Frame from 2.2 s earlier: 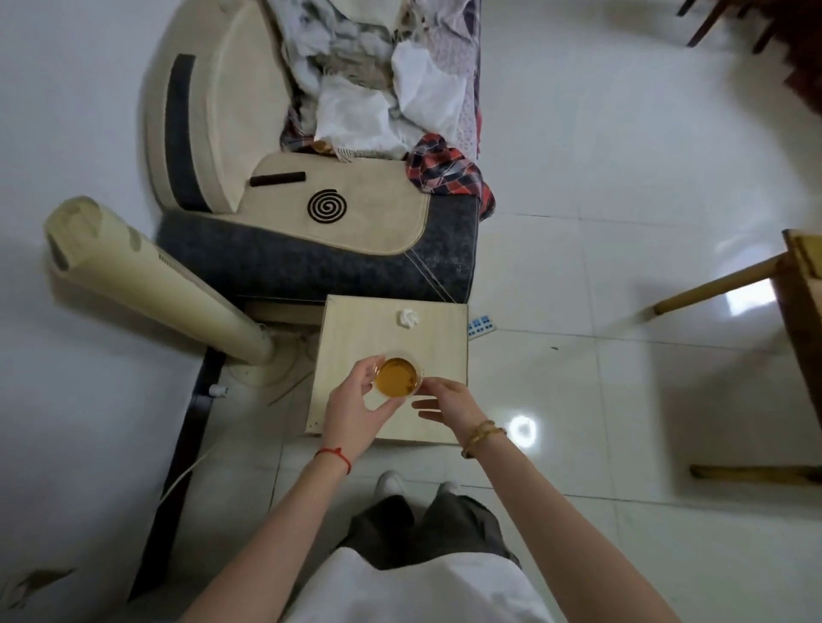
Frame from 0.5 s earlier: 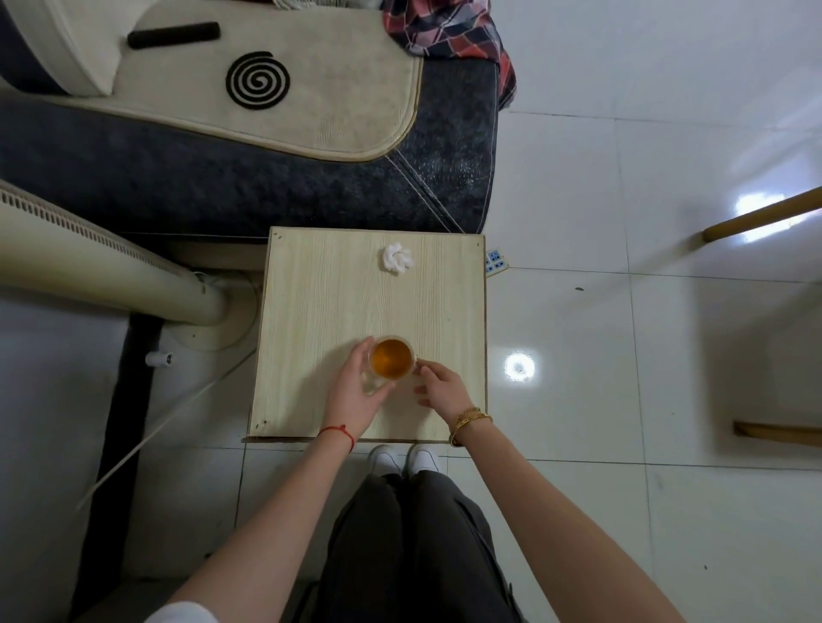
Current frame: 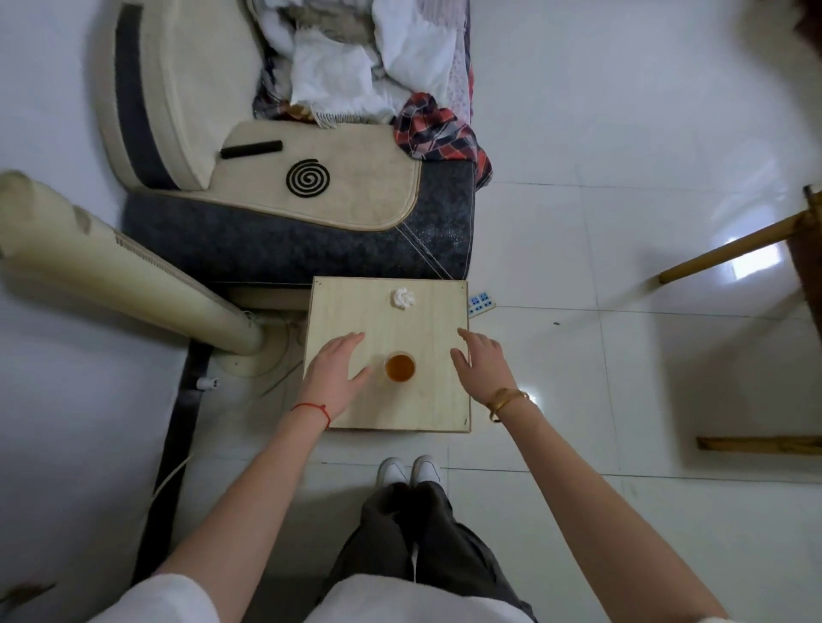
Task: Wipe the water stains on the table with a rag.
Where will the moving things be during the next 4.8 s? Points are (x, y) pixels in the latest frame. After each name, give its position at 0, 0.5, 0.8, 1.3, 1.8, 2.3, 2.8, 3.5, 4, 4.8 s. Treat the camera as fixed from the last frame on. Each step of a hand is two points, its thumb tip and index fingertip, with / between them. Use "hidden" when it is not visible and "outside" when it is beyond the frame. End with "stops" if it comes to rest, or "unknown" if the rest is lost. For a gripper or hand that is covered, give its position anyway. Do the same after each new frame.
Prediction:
left hand: (371, 366)/(361, 332) (414, 381)/(413, 334) (514, 383)/(525, 334) outside outside outside outside outside outside outside
right hand: (453, 350)/(460, 331) (531, 391)/(544, 356) (694, 445)/(715, 407) outside outside outside outside outside outside outside

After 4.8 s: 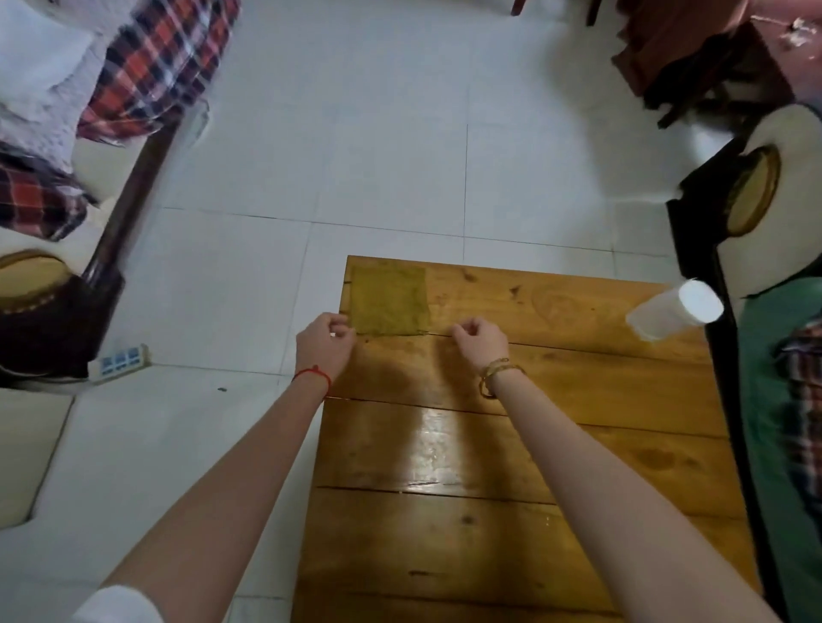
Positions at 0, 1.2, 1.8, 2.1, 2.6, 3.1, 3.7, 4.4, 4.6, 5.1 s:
olive-yellow rag: (389, 301) (407, 348) (618, 476) (709, 575) outside outside (597, 552) (556, 433) (526, 474) (509, 508)
left hand: (348, 326)/(345, 320) (383, 347)/(383, 350) (456, 506)/(449, 470) (486, 597)/(478, 545) (494, 622)/(484, 573) (480, 566)/(475, 524) (465, 529)/(456, 487) (459, 528)/(456, 485) (459, 530)/(456, 485) (459, 531)/(449, 489)
right hand: (453, 324)/(456, 331) (438, 343)/(432, 343) (637, 468)/(631, 465) (739, 580)/(722, 588) outside outside/(577, 609) (572, 554)/(594, 516) (538, 427)/(561, 401) (505, 485)/(516, 445) (488, 510)/(502, 469)

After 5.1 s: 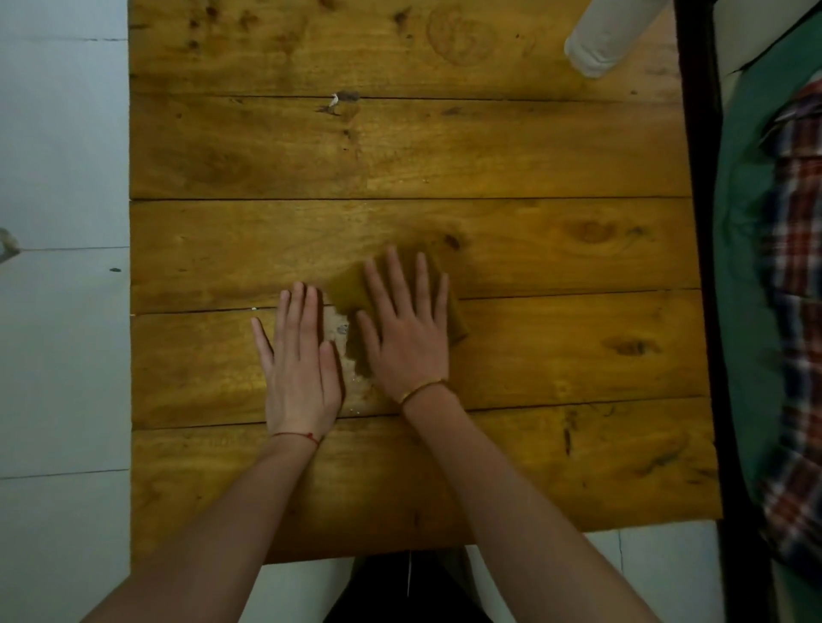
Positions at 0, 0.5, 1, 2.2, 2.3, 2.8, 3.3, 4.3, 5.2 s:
olive-yellow rag: (397, 308) (482, 344) (586, 436) (498, 228) (479, 180) (497, 182) (474, 308) (528, 416) (526, 383)
left hand: (323, 337)/(307, 290) (311, 399)/(293, 350) (334, 425)/(316, 376) (302, 282)/(286, 233) (302, 283)/(287, 234) (302, 283)/(287, 235) (299, 280)/(287, 238) (381, 480)/(363, 427) (500, 414)/(469, 417)
right hand: (365, 311)/(381, 260) (452, 337)/(483, 295) (560, 419)/(594, 385) (468, 219)/(496, 178) (448, 167)/(481, 130) (471, 164)/(502, 129) (449, 309)/(469, 261) (496, 415)/(525, 369) (570, 400)/(580, 411)

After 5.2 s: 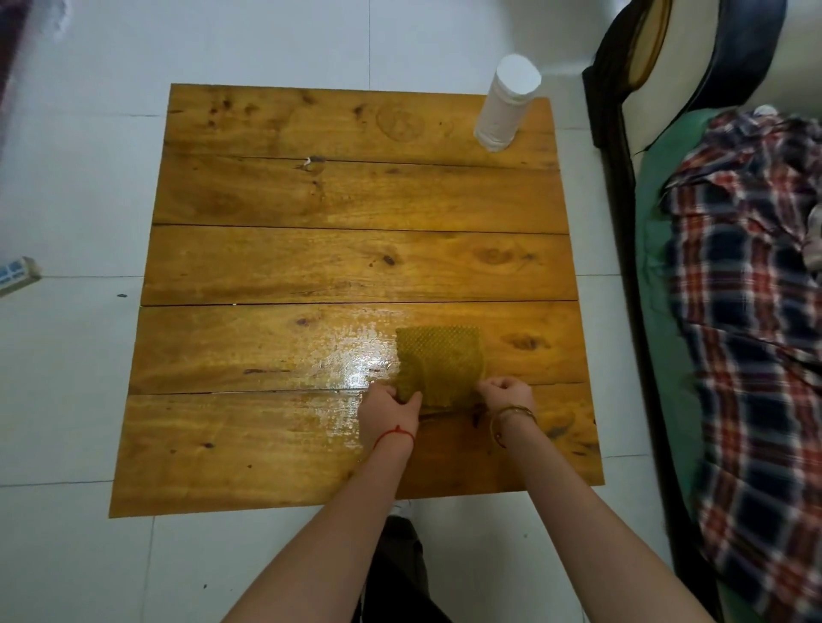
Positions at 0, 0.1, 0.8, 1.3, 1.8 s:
olive-yellow rag: (441, 367) (439, 365) (353, 258) (198, 97) (206, 119)
left hand: (418, 389)/(396, 394) (421, 386)/(401, 395) (324, 293)/(323, 299) (167, 111)/(168, 100) (178, 141)/(171, 129)
right hand: (476, 383)/(483, 390) (479, 379)/(485, 388) (377, 256)/(377, 250) (235, 98)/(241, 90) (240, 125)/(237, 124)

